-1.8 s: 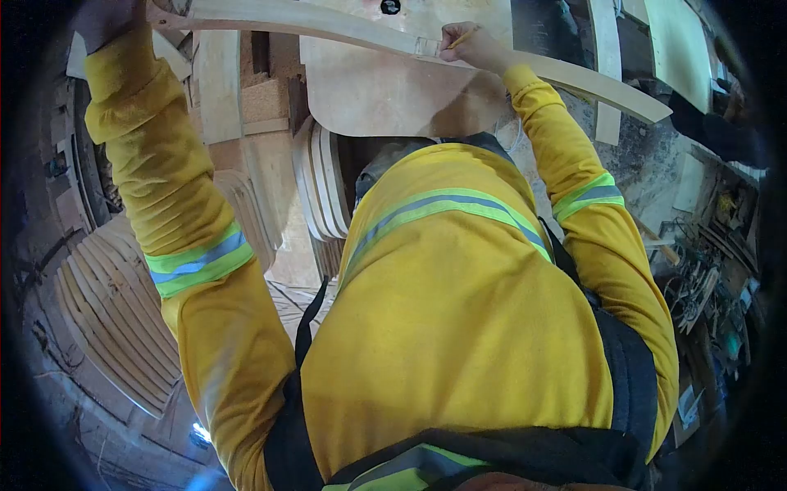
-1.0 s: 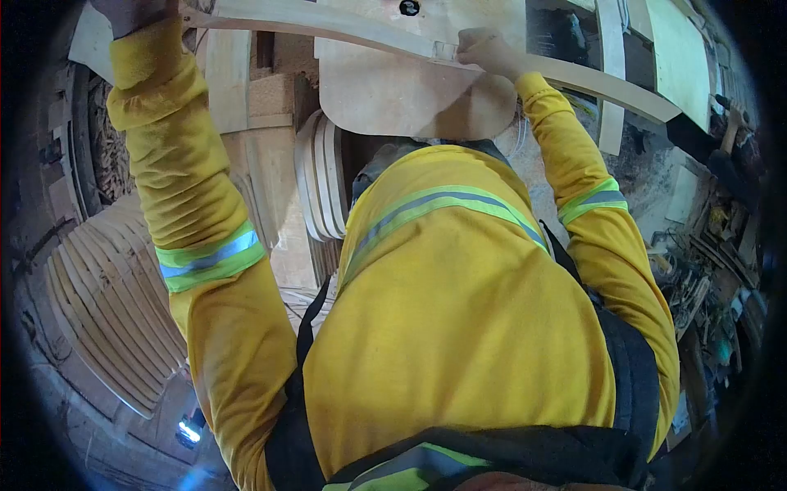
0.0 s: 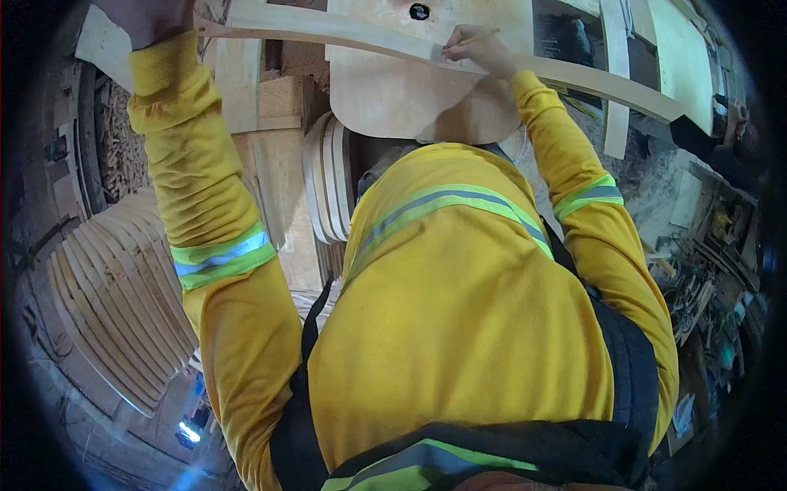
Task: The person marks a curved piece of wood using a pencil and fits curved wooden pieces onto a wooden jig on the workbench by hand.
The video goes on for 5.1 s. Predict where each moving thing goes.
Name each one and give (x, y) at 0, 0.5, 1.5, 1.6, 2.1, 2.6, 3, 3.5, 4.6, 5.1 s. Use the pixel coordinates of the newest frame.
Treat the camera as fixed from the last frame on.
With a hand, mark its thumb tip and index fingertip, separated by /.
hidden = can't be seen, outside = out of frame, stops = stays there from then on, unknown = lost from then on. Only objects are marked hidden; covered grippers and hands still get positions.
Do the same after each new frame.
curved wooden chair frame piece: (412, 47) (405, 48) (396, 49) (395, 49) (395, 50) (406, 48) (427, 51) (547, 47) hidden hidden
yellow pencil: (473, 39) (465, 37) hidden hidden hidden hidden (587, 99) (662, 25) hidden hidden
right hand: (448, 54)/(455, 52) (439, 56)/(451, 54) (438, 57)/(448, 55) (439, 58)/(449, 57) (438, 56)/(450, 55) (463, 43)/(470, 45) (569, 71)/(563, 63) outside unknown

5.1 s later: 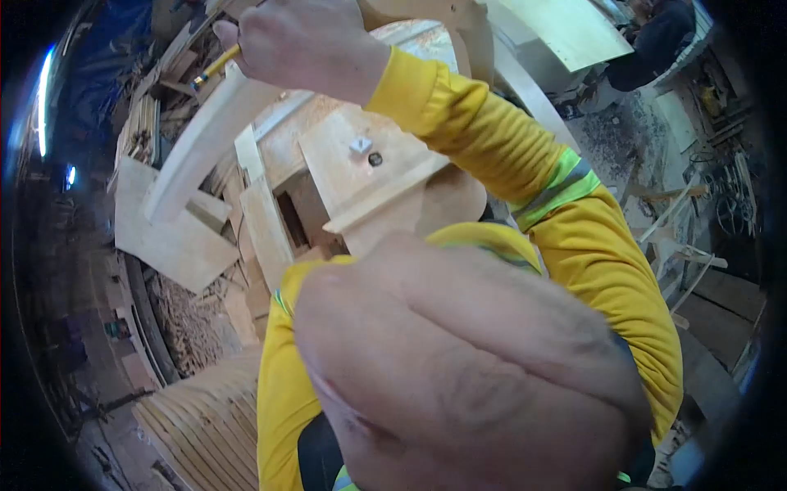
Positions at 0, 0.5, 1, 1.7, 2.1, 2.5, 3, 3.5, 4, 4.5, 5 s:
curved wooden chair frame piece: (381, 12) outside outside (450, 31) (451, 33) (450, 33) (448, 31) (435, 34) (438, 29) stops
yellow pencil: (219, 64) outside outside (552, 20) (549, 24) (548, 20) (545, 18) outside stops
left hand: (488, 359)/(534, 354) (203, 25)/(193, 7) outside (397, 39)/(393, 4) (402, 38)/(395, 4) (406, 38)/(397, 7) (405, 37)/(396, 5) (401, 44)/(394, 12) stops
right hand: (247, 43)/(262, 43) outside outside (511, 32)/(529, 31) (506, 41)/(527, 35) (509, 35)/(528, 35) (506, 34)/(526, 35) (500, 15)/(521, 5) (499, 19)/(522, 15) stops

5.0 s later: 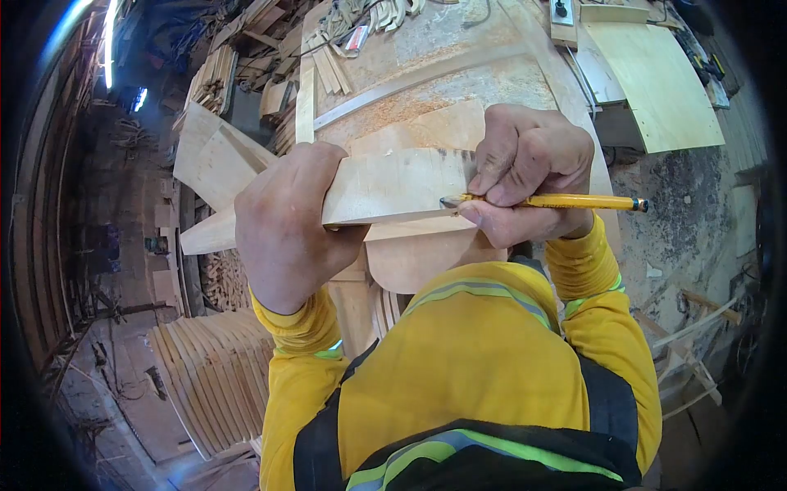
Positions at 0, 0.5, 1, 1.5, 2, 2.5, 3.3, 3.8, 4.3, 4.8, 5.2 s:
curved wooden chair frame piece: (409, 183) (415, 164) (405, 145) (365, 169) (367, 166) (378, 219) (401, 186) (389, 224) (390, 199) (388, 178) (386, 175)
yellow pencil: (546, 201) (592, 176) (567, 211) (579, 214) (593, 252) (513, 94) (500, 80) stops
left hand: (356, 204)/(343, 166) (350, 184)/(338, 149) (248, 269)/(166, 234) (239, 245)/(210, 232) (241, 233)/(216, 221) (237, 232)/(217, 224) (257, 236)/(214, 221) (253, 264)/(215, 251) (247, 251)/(213, 241) (245, 235)/(209, 225) (245, 237)/(212, 228)
right hand: (468, 210)/(511, 206) (573, 126)/(563, 111) (536, 164)/(526, 153) (547, 173)/(535, 168) (576, 256)/(569, 261) (529, 99)/(546, 88) (554, 158)/(532, 153) (547, 226)/(506, 194) (547, 201)/(509, 186) (541, 188)/(510, 167) (543, 187)/(513, 170)

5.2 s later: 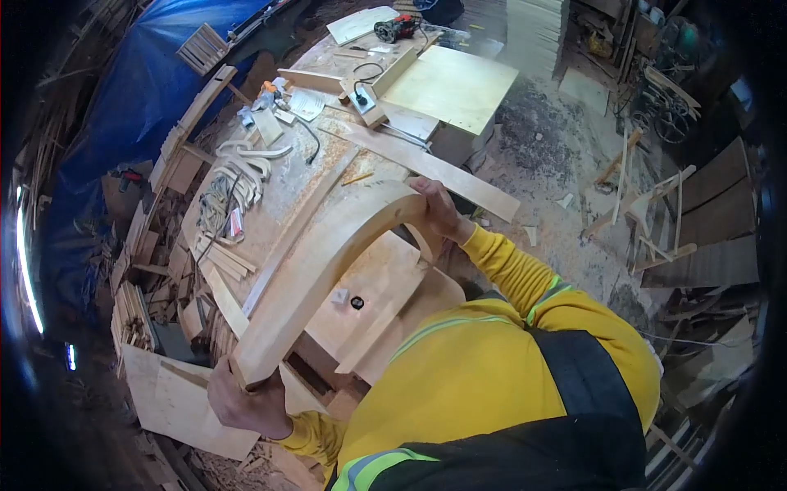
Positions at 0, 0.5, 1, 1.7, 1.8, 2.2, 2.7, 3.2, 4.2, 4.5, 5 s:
right hand: (422, 181)/(402, 194) (421, 182)/(404, 199) (420, 184)/(402, 198) (418, 180)/(402, 200) (417, 181)/(402, 200) (417, 181)/(400, 198) (418, 181)/(399, 198) (419, 180)/(399, 197) (417, 185)/(399, 193) (418, 189)/(402, 189) (412, 195)/(402, 186)

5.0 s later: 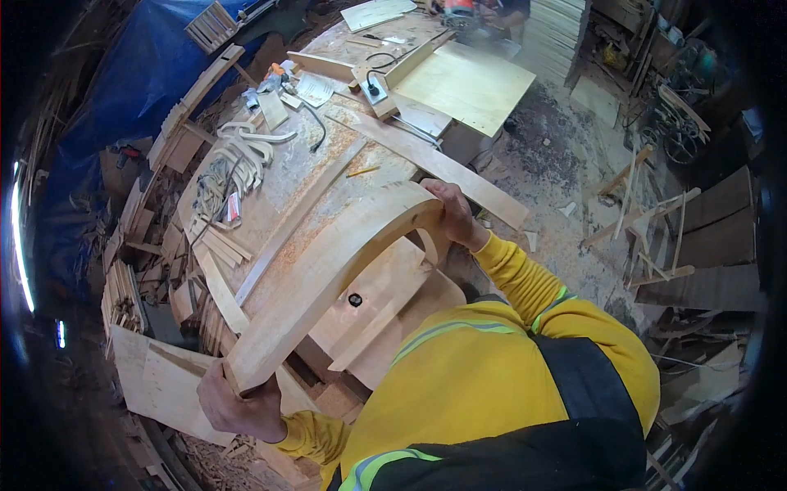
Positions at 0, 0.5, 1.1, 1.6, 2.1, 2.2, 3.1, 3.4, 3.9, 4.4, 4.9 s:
right hand: (431, 201)/(420, 189) (434, 188)/(415, 194) (440, 187)/(417, 198) (432, 192)/(418, 190) (433, 194)/(416, 191) (429, 200)/(421, 186) (434, 198)/(423, 188) (432, 188)/(418, 192) (434, 192)/(420, 189) (416, 209)/(422, 185) (421, 206)/(420, 185)

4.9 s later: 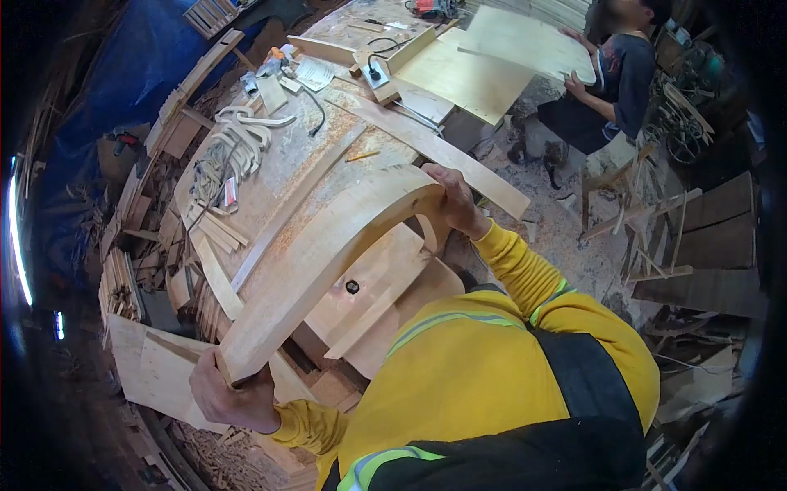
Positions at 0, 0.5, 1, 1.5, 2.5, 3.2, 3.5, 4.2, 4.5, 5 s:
curved wooden chair frame piece: (337, 220) (337, 223) (337, 223) (337, 222) (334, 218) (317, 240) (300, 235) (325, 214) (305, 240) (265, 317)
left hand: (248, 346)/(215, 350) (251, 347)/(217, 354) (251, 348)/(218, 354) (248, 347)/(217, 352) (247, 343)/(214, 348) (252, 340)/(211, 344) (239, 331)/(206, 333) (251, 337)/(216, 336) (256, 341)/(215, 346) (308, 363)/(298, 368)
right hand: (423, 193)/(423, 171) (449, 179)/(423, 182) (447, 176)/(420, 182) (441, 181)/(422, 176) (435, 193)/(423, 175) (430, 186)/(422, 171) (435, 146)/(408, 150) (447, 177)/(419, 149) (382, 216)/(364, 165) (298, 282)/(278, 275)

